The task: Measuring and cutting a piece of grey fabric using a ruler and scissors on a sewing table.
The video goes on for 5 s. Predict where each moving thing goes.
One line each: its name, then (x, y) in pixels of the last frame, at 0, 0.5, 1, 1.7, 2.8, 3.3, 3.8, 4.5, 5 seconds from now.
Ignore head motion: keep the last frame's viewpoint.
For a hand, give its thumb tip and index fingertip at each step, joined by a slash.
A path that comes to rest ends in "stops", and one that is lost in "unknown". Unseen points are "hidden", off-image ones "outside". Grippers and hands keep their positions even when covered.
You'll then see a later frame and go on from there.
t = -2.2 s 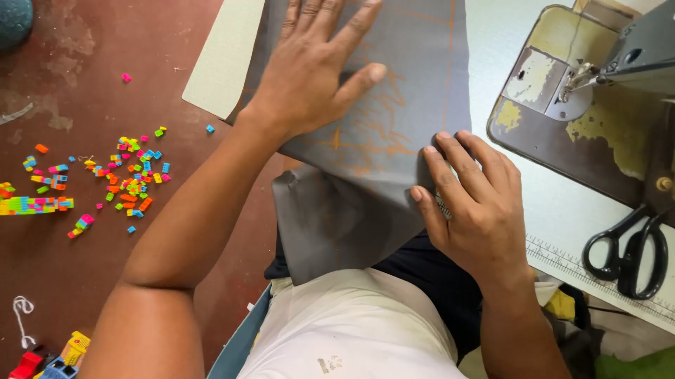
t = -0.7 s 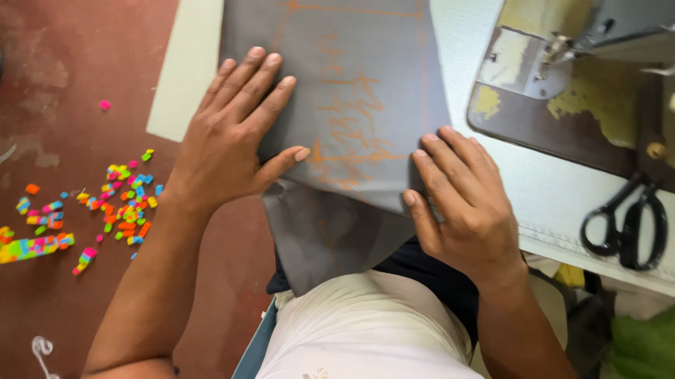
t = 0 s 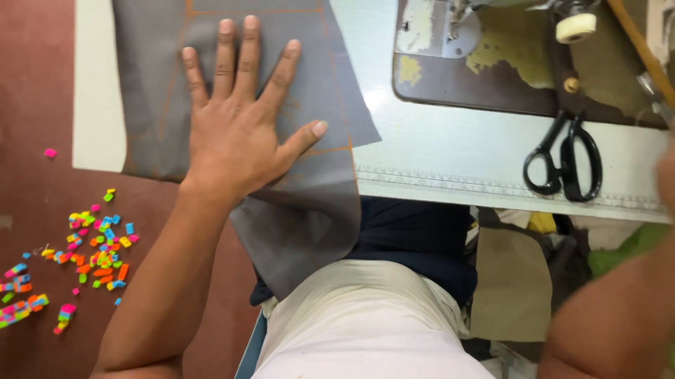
yellow ruler: (640, 47) (575, 152) (543, 204) (313, 108) (322, 98) (322, 97) (320, 96) (317, 92) (315, 85)
left hand: (324, 126)/(296, 42) (328, 125)/(299, 44) (327, 130)/(298, 50) (315, 112)/(292, 43) (325, 115)/(302, 44) stops

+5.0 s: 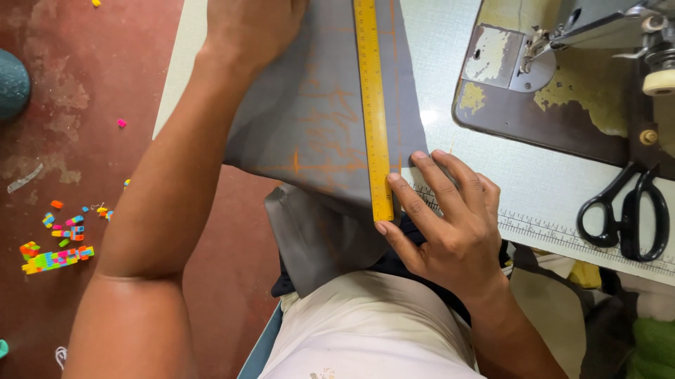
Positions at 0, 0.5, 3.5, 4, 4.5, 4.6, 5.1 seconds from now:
grey fabric with orange chalk marks: (322, 126) (322, 126) (337, 125) (311, 83) (308, 125) (307, 132) (306, 131)
yellow ruler: (372, 103) (374, 103) (390, 98) (375, 98) (360, 98) (362, 104) (358, 103)
right hand: (379, 218)/(392, 180) (377, 220)/(392, 181) (407, 248)/(409, 228) (345, 282)/(331, 268) (380, 262)/(380, 239) (377, 238)/(378, 215) (355, 230)/(365, 180)

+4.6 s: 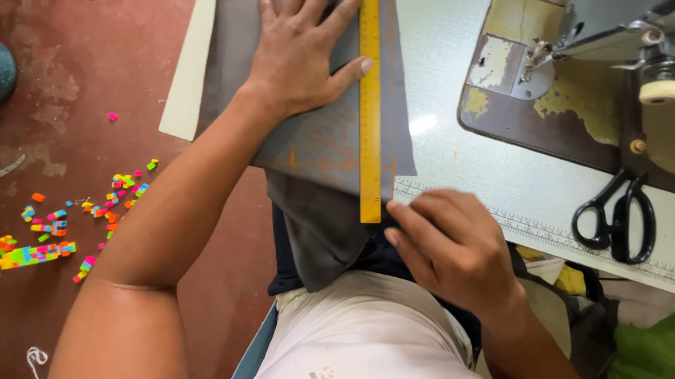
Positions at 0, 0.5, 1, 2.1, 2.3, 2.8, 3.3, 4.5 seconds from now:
left hand: (370, 56)/outside (372, 57)/outside (310, 36)/outside (287, 49)/outside (289, 49)/(272, 0) (292, 49)/outside (297, 50)/outside (379, 151)/(375, 81)
right hand: (390, 230)/(392, 208) (367, 223)/(378, 174) (364, 222)/(377, 170) (363, 222)/(379, 171) (364, 220)/(382, 169) (362, 222)/(382, 170) (363, 221)/(383, 169) (371, 225)/(392, 172)

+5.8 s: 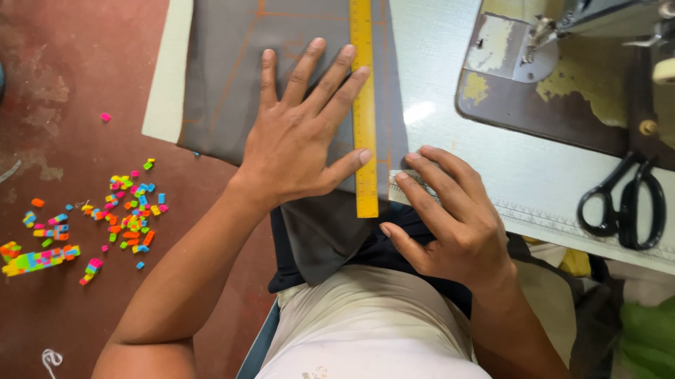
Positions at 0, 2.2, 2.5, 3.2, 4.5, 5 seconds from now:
yellow ruler: (364, 100) (363, 107) (363, 107) (360, 104) (456, 51) (456, 51)
left hand: (375, 152)/(366, 68) (370, 150)/(364, 70) (370, 149)/(365, 70) (370, 148)/(365, 68) (373, 146)/(365, 67) (249, 116)/(237, 54)

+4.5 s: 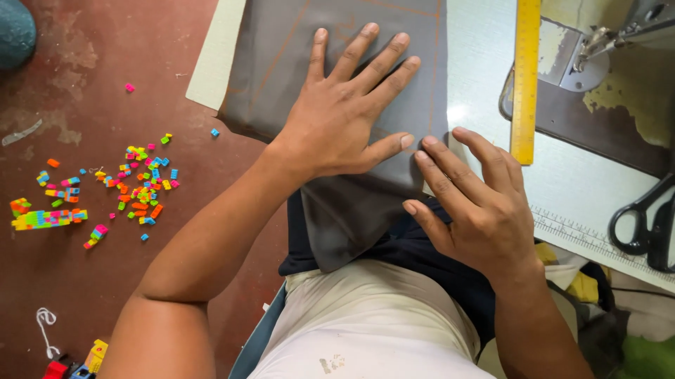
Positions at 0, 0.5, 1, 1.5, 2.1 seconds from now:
left hand: (413, 137)/(417, 59) (296, 93)/(293, 30) (295, 129)/(303, 41) (290, 151)/(301, 42) (347, 64)/(341, 0)

